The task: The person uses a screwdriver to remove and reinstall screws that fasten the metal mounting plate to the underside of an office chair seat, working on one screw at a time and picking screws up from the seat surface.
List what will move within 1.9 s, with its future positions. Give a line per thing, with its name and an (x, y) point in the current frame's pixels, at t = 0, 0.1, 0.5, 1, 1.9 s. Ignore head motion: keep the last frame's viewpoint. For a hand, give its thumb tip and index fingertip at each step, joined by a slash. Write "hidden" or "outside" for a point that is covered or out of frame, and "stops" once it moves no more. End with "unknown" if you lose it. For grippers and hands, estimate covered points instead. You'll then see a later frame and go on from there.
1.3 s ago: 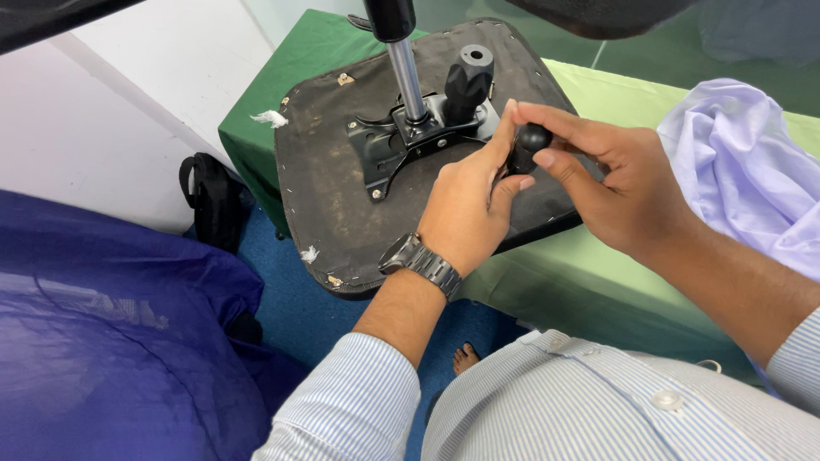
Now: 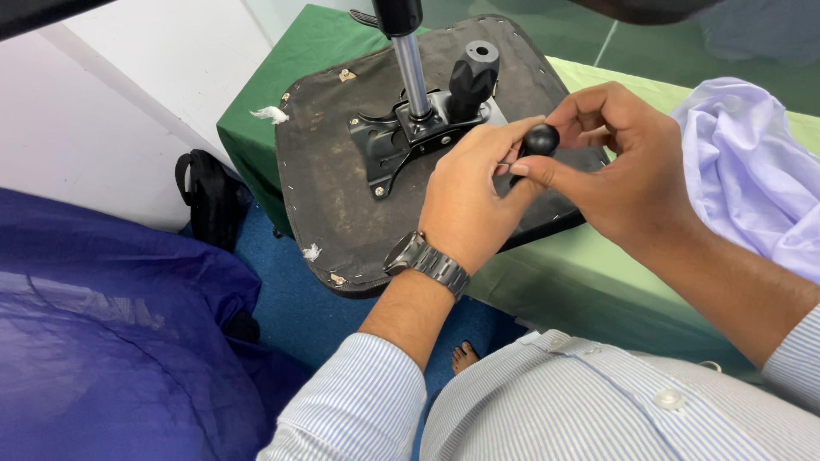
left hand: (544, 185)/(533, 114) (540, 172)/(527, 96) (543, 188)/(536, 107) (546, 187)/(541, 117) (555, 185)/(527, 76)
right hand: (523, 161)/(552, 113) (528, 168)/(552, 109) (521, 170)/(558, 119) (518, 169)/(557, 118) (540, 165)/(552, 116)

